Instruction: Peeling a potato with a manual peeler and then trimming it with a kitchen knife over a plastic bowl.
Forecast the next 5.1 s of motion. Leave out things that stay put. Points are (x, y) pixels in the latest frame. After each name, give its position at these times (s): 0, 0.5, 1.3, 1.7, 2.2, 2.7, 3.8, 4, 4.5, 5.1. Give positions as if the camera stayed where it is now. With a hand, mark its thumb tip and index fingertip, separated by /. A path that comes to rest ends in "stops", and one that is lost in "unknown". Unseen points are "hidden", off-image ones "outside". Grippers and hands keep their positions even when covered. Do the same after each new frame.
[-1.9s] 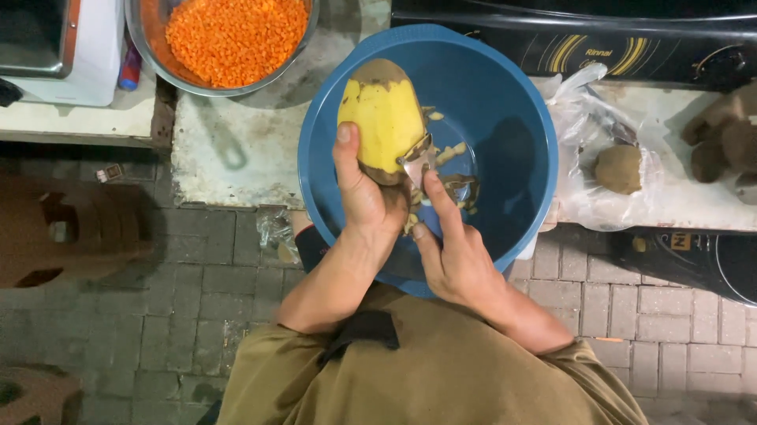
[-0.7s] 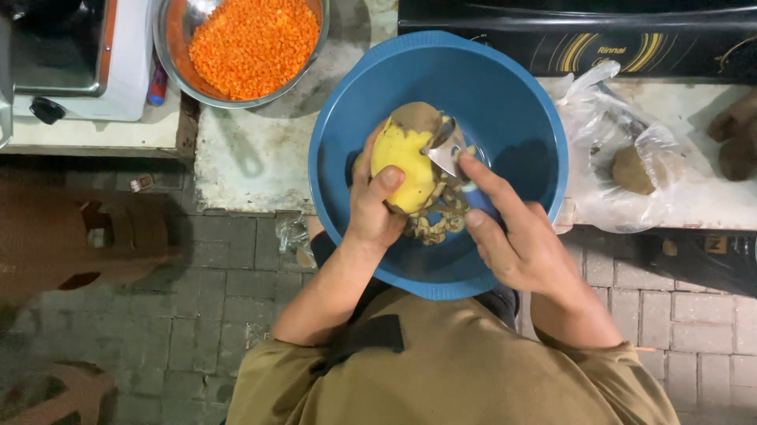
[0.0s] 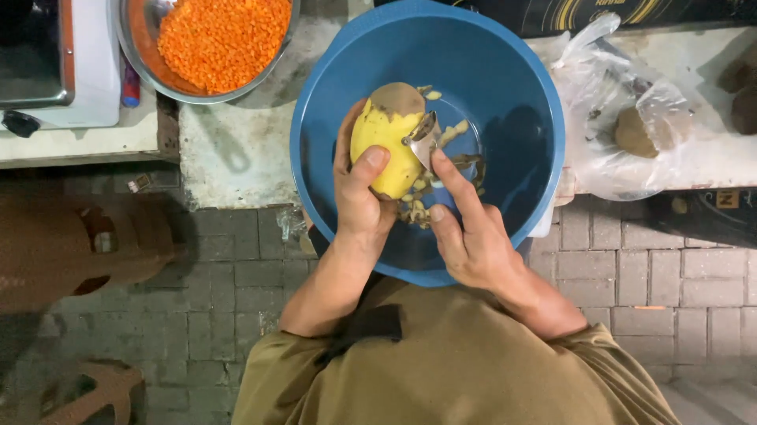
large yellow partly peeled potato: (389, 141) (341, 109) (373, 149) (380, 138) (387, 141) (379, 143) (344, 114) (340, 109) (336, 110) (366, 124)
blue-handled metal peeler: (435, 175) (399, 207) (422, 174) (426, 179) (430, 186) (429, 188) (403, 207) (430, 196) (393, 202) (434, 159)
left hand: (383, 151)/(361, 102) (317, 122)/(312, 84) (364, 156)/(372, 105) (366, 148)/(366, 96) (369, 147)/(370, 94) (369, 161)/(360, 95) (308, 128)/(330, 95) (295, 118)/(340, 94) (325, 123)/(348, 109) (336, 133)/(367, 105)
right hand: (445, 208)/(435, 156) (413, 235)/(393, 189) (429, 202)/(415, 139) (431, 217)/(427, 157) (429, 218)/(430, 157) (432, 224)/(431, 169) (410, 234)/(401, 180) (435, 229)/(434, 177) (405, 233)/(386, 186) (445, 198)/(434, 131)

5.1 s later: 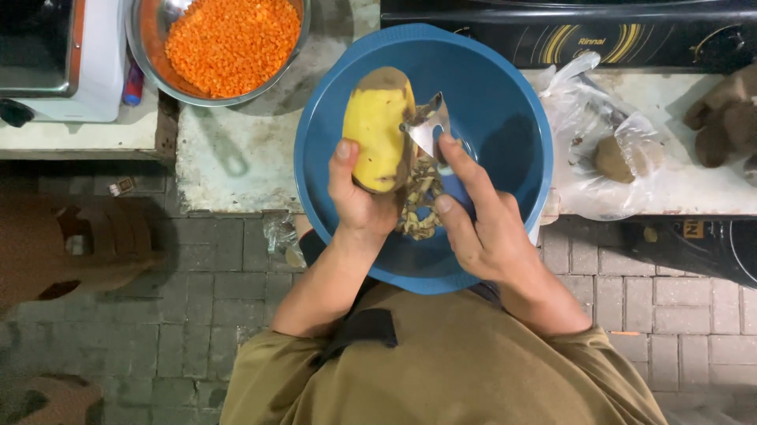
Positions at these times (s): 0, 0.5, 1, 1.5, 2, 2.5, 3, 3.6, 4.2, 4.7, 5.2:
large yellow partly peeled potato: (377, 130) (365, 134) (333, 126) (348, 125) (343, 114) (361, 124) (352, 123) (382, 149) (372, 153) (365, 147) (372, 143)
blue-handled metal peeler: (441, 163) (408, 196) (421, 199) (399, 196) (392, 215) (416, 186) (406, 209) (454, 202) (443, 198) (452, 194) (441, 192)
left hand: (349, 135)/(380, 113) (341, 144)/(368, 120) (276, 149)/(345, 83) (328, 136)/(349, 105) (299, 111)/(339, 85) (325, 139)/(382, 94) (319, 127)/(347, 95) (393, 165)/(341, 100) (382, 154)/(341, 119) (369, 150)/(326, 116) (377, 145)/(334, 111)
right hand: (450, 200)/(443, 137) (418, 226)/(403, 170) (431, 230)/(426, 180) (416, 224)/(404, 171) (399, 236)/(382, 185) (426, 218)/(421, 163) (411, 239)/(392, 186) (451, 216)/(431, 182) (439, 211)/(448, 190) (448, 199)/(455, 179) (439, 203)/(447, 181)

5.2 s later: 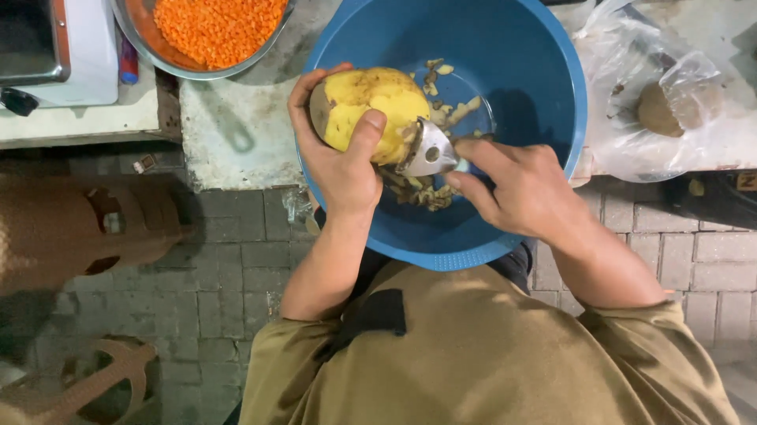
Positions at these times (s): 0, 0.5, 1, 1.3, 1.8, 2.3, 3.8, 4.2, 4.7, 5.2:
large yellow partly peeled potato: (370, 114) (387, 119) (390, 120) (432, 132) (477, 157) (448, 144) (428, 128) (433, 127) (427, 130) (425, 129)
blue-handled metal peeler: (455, 161) (479, 164) (494, 164) (502, 163) stops
large kitchen knife with dark handle: hidden hidden hidden hidden hidden hidden (750, 112) (603, 186) (510, 180) (504, 181)
left hand: (375, 117)/(324, 79) (398, 123)/(347, 84) (380, 115)/(352, 76) (421, 130)/(395, 91) (483, 207)/(484, 107) (464, 190)/(449, 105) (450, 173)/(419, 86) (453, 169)/(416, 86) (451, 171)/(406, 88) (449, 169)/(403, 87)
right hand: (452, 176)/(460, 150) (480, 179)/(497, 162) (495, 159)/(488, 141) (441, 217)/(477, 105) (508, 200)/(514, 120) (735, 78)/(720, 43) outside (602, 255)/(626, 212) (548, 248)/(552, 203) (543, 249)/(544, 203)

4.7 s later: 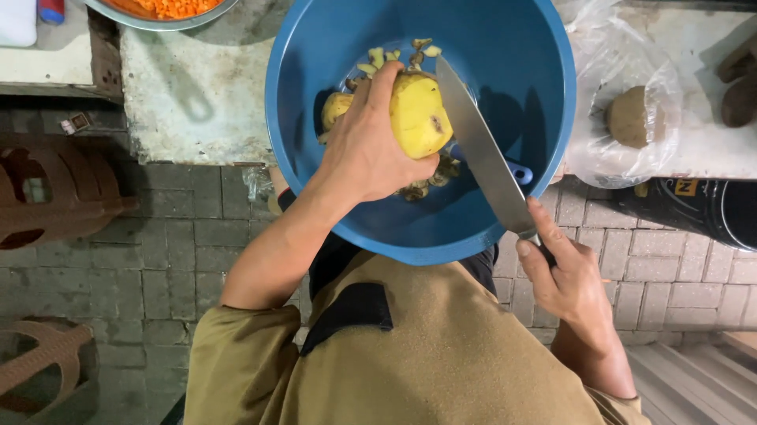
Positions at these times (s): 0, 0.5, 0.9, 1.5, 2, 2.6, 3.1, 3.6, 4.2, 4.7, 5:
large yellow partly peeled potato: (415, 114) (413, 114) (414, 124) (404, 93) (404, 93) (411, 102) (394, 99) (437, 142) (437, 149) stops
large kitchen knife with dark handle: (493, 175) (488, 172) (477, 159) (471, 159) (466, 151) (460, 139) (550, 103) (499, 85) (437, 91) (455, 81) (512, 70)
left hand: (438, 162)/(395, 65) (435, 160)/(392, 63) (436, 171)/(391, 74) (426, 140)/(367, 49) (431, 140)/(365, 51) (437, 149)/(369, 58) (419, 144)/(359, 62) (457, 186)/(418, 91) (450, 192)/(419, 99) (448, 198)/(422, 112) (448, 193)/(415, 103)
right hand: (526, 247)/(533, 201) (521, 247)/(526, 201) (513, 234)/(516, 184) (509, 223)/(507, 202) (509, 224)/(494, 197) (507, 205)/(487, 179) (553, 189)/(570, 159) (453, 178)/(500, 130) (465, 176)/(478, 124) (461, 143)/(477, 110) (475, 137)/(506, 101)

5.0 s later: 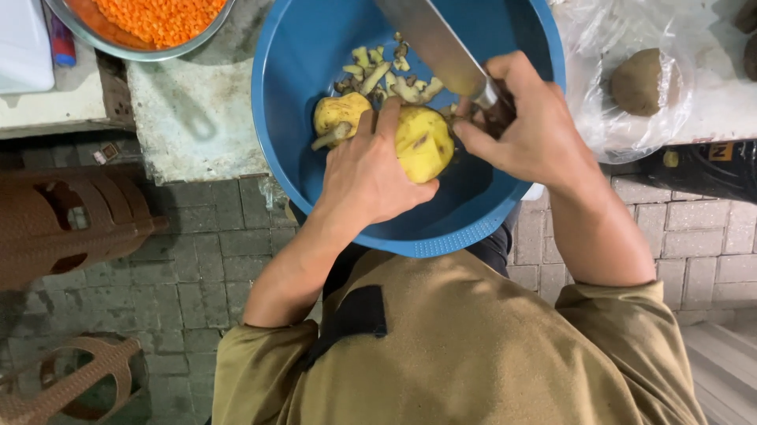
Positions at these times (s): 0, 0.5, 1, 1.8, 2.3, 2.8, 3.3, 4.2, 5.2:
large yellow partly peeled potato: (420, 143) (415, 148) (370, 121) (335, 135) (353, 143) (370, 153) (390, 161) (375, 162) (376, 167)
blue-handled metal peeler: (464, 144) (464, 144) (464, 144) (464, 144) (464, 144) (461, 115) (446, 144) (449, 95) (431, 137)
large kitchen knife with dark handle: (450, 59) (384, 80) (519, 42) (717, 77) (678, 86) (648, 82) stops
left hand: (438, 186)/(396, 100) (432, 188)/(390, 126) (399, 166)/(346, 76) (333, 167)/(342, 96) (374, 177)/(362, 100) (391, 201)/(371, 109) (405, 201)/(397, 128) (395, 211)/(380, 117) (400, 213)/(370, 119)
right hand: (457, 126)/(484, 86) (442, 148)/(452, 111) (530, 89)/(554, 65) (713, 125)/(720, 99) (728, 45)/(721, 40) (509, 117)/(476, 119) (420, 159)/(436, 123) (423, 103)/(475, 83) (403, 170)/(451, 130)

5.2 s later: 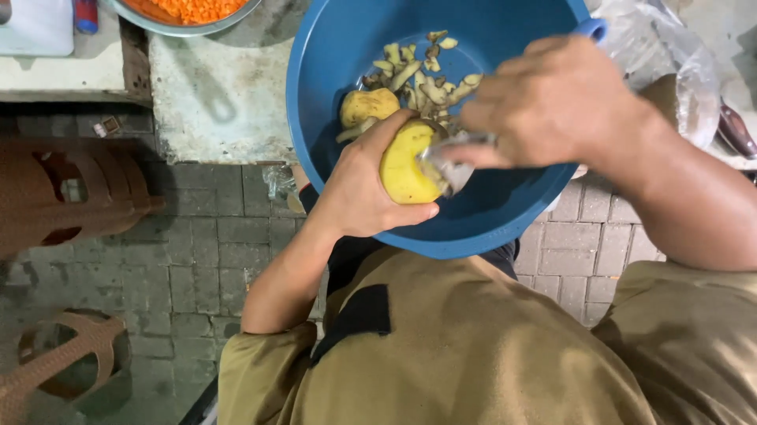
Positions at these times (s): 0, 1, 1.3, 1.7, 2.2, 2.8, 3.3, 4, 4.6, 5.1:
large yellow partly peeled potato: (414, 162) (422, 165) (432, 174) (426, 168) (423, 166) (437, 128) (440, 159) (430, 131) (413, 138) (418, 142)
blue-handled metal peeler: (483, 136) (513, 93) (495, 119) (512, 102) (508, 83) (491, 128) (505, 132) (479, 133) (509, 96) (510, 70)
left hand: (434, 210)/(414, 113) (434, 202)/(410, 111) (440, 196)/(422, 126) (454, 193)/(408, 119) (442, 175)/(404, 132) (469, 160)/(408, 75) (456, 224)/(448, 113) (434, 165)/(424, 92) (422, 173)/(403, 96) (423, 164)/(407, 106)
right hand: (442, 167)/(492, 131) (484, 102)/(543, 81) (459, 124)/(507, 101) (479, 107)/(539, 100) (483, 93)/(526, 64) (433, 171)/(442, 106) (461, 188)/(442, 112) (440, 142)/(509, 127) (469, 120)/(548, 103) (473, 78)/(533, 66)

